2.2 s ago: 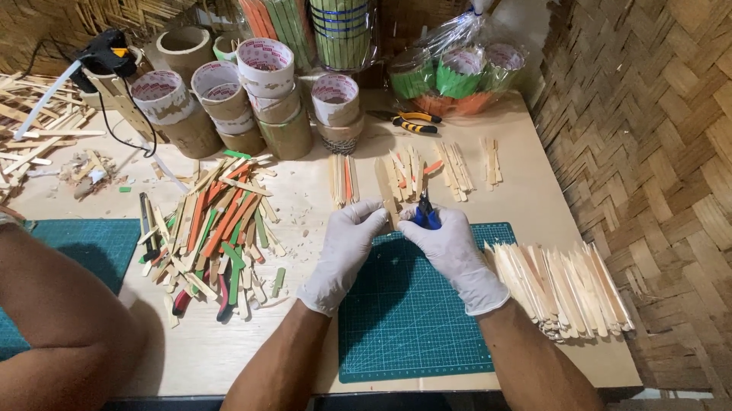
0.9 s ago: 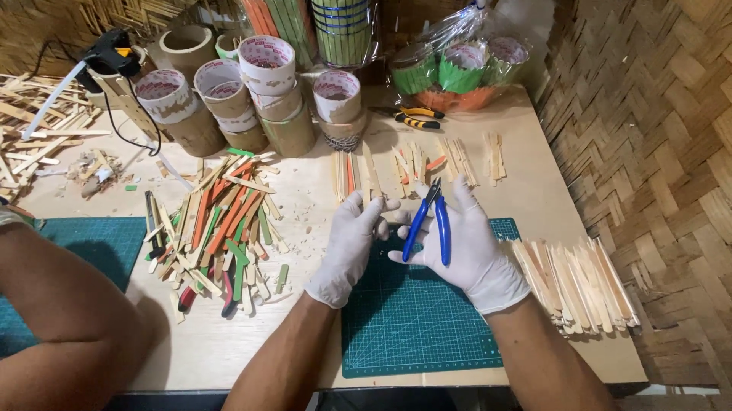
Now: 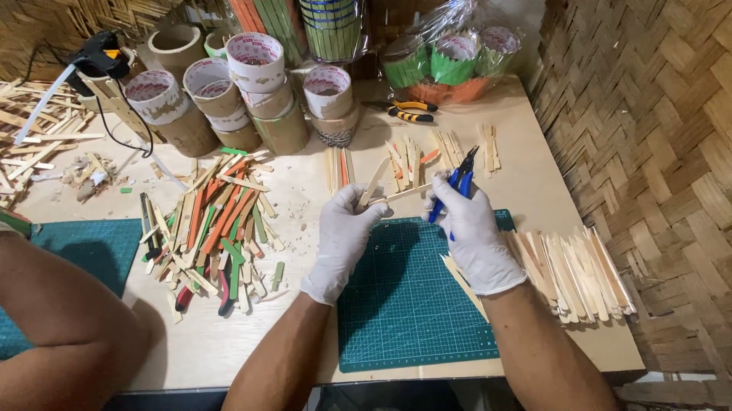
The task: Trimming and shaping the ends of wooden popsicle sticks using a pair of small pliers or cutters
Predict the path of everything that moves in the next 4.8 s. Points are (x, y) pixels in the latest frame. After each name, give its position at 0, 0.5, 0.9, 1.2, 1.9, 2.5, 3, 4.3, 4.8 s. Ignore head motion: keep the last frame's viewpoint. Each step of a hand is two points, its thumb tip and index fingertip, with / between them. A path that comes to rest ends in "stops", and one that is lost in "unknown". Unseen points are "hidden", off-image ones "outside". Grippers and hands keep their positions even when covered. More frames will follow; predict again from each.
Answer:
blue-handled cutters: (460, 183) (423, 203) (435, 197) (442, 189) (412, 207) (413, 213) (412, 212) (490, 167) (457, 183)
plain wooden popsicle stick: (373, 184) (336, 177) (333, 181) (376, 185) (378, 189) (384, 192) (383, 188) (425, 182) (393, 194)
pointed wooden popsicle stick: (403, 194) (371, 188) (365, 202) (363, 250) (354, 253) (353, 255) (356, 253) hidden hidden
left hand: (392, 208)/(378, 190) (372, 185)/(363, 186) (363, 180)/(366, 182) (376, 189)/(382, 187) (381, 196)/(391, 199) (386, 196)/(395, 192) (382, 196)/(390, 188) (373, 191)/(371, 180) (399, 197)/(397, 188)
right hand: (430, 175)/(435, 180) (395, 198)/(401, 204) (461, 161)/(411, 171) (522, 163)/(422, 157) (408, 214)/(404, 192) (410, 219)/(406, 200) (405, 215)/(405, 200) (453, 167)/(462, 169) (431, 176)/(434, 181)

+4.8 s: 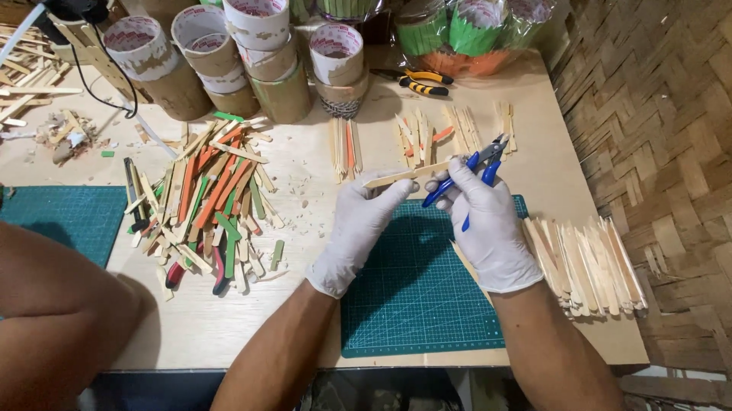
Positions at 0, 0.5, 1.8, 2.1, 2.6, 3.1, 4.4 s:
blue-handled cutters: (478, 167) (473, 166) (426, 190) (429, 189) (478, 170) (484, 168) (464, 178)
plain wooden popsicle stick: (407, 175) (398, 182) (383, 169) (388, 171) (403, 183) (408, 176) (392, 181)
left hand: (415, 180)/(411, 168) (411, 181)/(414, 178) (391, 160)/(403, 164) (393, 166)/(403, 169) (418, 185)/(417, 171) (437, 205)/(424, 186) (397, 185)/(403, 184)
right hand: (450, 157)/(453, 163) (443, 162)/(447, 167) (409, 191)/(413, 187) (408, 191)/(417, 211) (446, 163)/(447, 172) (452, 162)/(451, 170) (423, 176)/(427, 178)

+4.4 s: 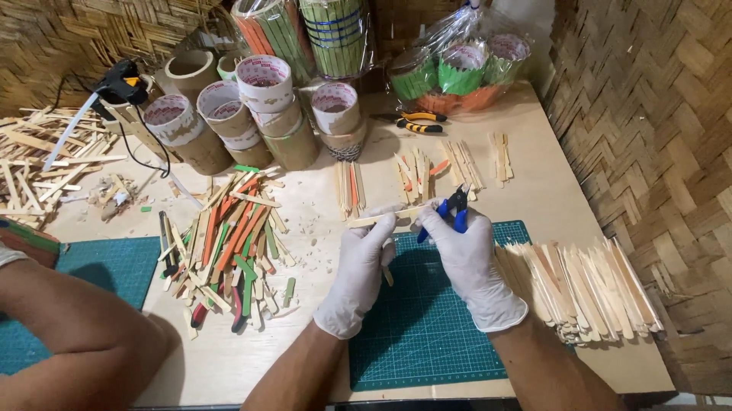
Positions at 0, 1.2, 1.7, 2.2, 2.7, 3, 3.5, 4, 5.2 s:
blue-handled cutters: (452, 209) (418, 216) (408, 228) (406, 234) (406, 235) (405, 234) (406, 235) (404, 236) (445, 205)
plain wooden popsicle stick: (387, 216) (390, 254) (366, 207) (373, 211) (373, 213) (373, 213) (374, 213) (369, 214) (375, 212)
left hand: (392, 219)/(399, 217) (391, 236)/(401, 225) (366, 205)/(377, 208) (375, 206)/(389, 211) (379, 207)/(391, 213) (379, 207)/(391, 214) (380, 208)/(389, 216) (381, 210)/(386, 215) (384, 204)/(391, 211)
right hand: (413, 210)/(418, 211) (401, 230)/(402, 242) (401, 228)/(401, 234) (402, 234)/(402, 229) (403, 237)/(402, 232) (400, 238)/(402, 234) (401, 239)/(402, 234) (402, 235)/(401, 238) (413, 209)/(417, 202)

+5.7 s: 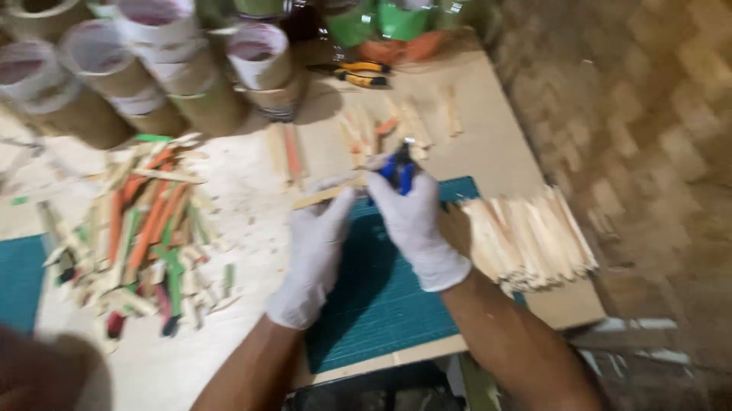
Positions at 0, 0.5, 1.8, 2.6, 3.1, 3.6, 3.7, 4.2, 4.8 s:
blue-handled cutters: (399, 167) (394, 170) (444, 138) (390, 171) (390, 171) (381, 173) (380, 173) (380, 177) (380, 179)
plain wooden popsicle stick: (331, 193) (327, 193) (375, 149) (325, 176) (326, 174) (322, 163) stops
pointed wooden popsicle stick: (341, 249) (349, 248) (335, 203) (326, 181) (322, 178) (323, 166) stops
left hand: (355, 187)/(348, 179) (355, 191)/(355, 188) (329, 199)/(318, 137) (309, 174)/(289, 127) (315, 173)/(274, 121) (347, 179)/(344, 156) (347, 178)/(344, 154) (319, 166)/(322, 141) (323, 167)/(321, 149)
right hand: (364, 171)/(369, 164) (366, 173)/(371, 163) (410, 134)/(419, 138) (361, 184)/(371, 175) (357, 182)/(366, 174) (351, 189)/(361, 183) (349, 189)/(361, 182) (350, 194)/(358, 185) (348, 200)/(360, 188)

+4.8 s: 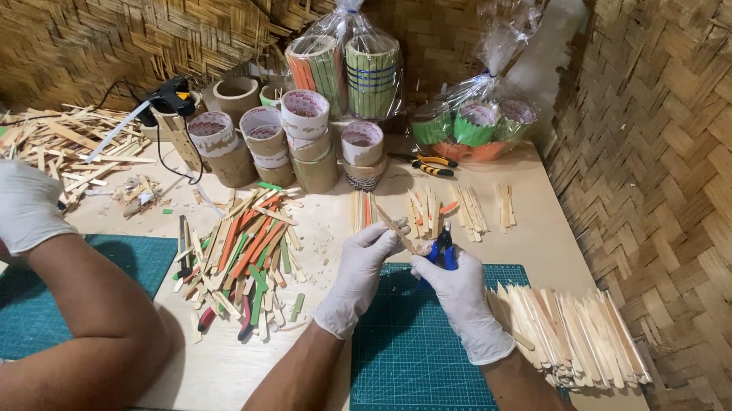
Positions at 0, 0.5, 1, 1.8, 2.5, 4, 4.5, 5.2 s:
blue-handled cutters: (443, 249) (447, 248) (453, 245) (440, 249) (440, 249) (469, 241) (470, 235) (487, 230)
plain wooden popsicle stick: (396, 229) (396, 232) (399, 229) (411, 233) (412, 224) (440, 213) (437, 214) (427, 213)
pointed wooden popsicle stick: (396, 232) (395, 235) (398, 232) (407, 238) (403, 224) (337, 203) (388, 219) (392, 218)
left hand: (400, 229)/(400, 216) (402, 232)/(404, 218) (406, 235)/(406, 217) (412, 235)/(409, 221) (408, 240)/(409, 226) (361, 207)/(353, 208) (398, 230)/(393, 224) (400, 233)/(397, 227)
right hand: (413, 261)/(425, 253) (410, 256)/(426, 251) (406, 253)/(425, 243) (412, 252)/(418, 250) (417, 250)/(423, 250) (437, 242)/(449, 235) (445, 230)/(456, 225) (456, 242)/(470, 221)

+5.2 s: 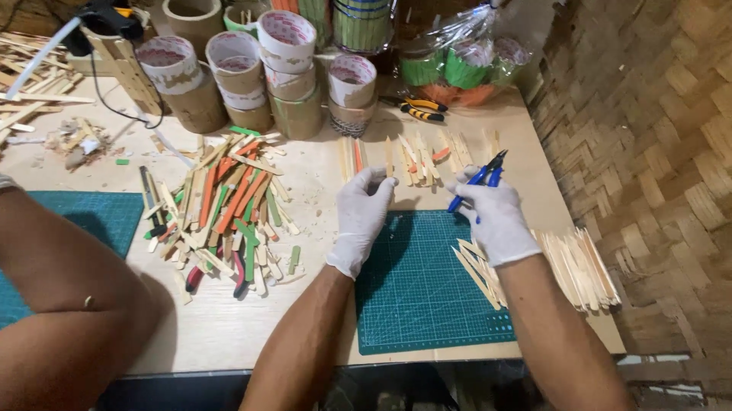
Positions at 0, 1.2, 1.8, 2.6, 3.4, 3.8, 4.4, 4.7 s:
blue-handled cutters: (484, 176) (515, 265) (540, 290) (482, 223) (477, 226) (502, 212) (532, 187) (474, 169)
pointed wooden popsicle stick: (389, 166) (413, 179) (412, 176) (412, 179) (416, 181) (416, 181) (418, 187) (416, 189)
pointed wooden popsicle stick: hidden hidden hidden hidden hidden hidden (509, 236) (436, 194)
left hand: (397, 181)/(394, 175) (409, 193)/(410, 188) (408, 194)/(409, 192) (408, 195)/(410, 194) (412, 197)/(412, 196) (412, 198)/(413, 198) (416, 205)/(417, 193) (418, 203)/(421, 205)
right hand: (453, 189)/(466, 168) (514, 274)/(519, 278) (528, 294)/(533, 289) (486, 239)/(497, 237) (487, 240)/(499, 232) (501, 228)/(508, 236) (506, 199)/(513, 194) (448, 166)/(457, 162)

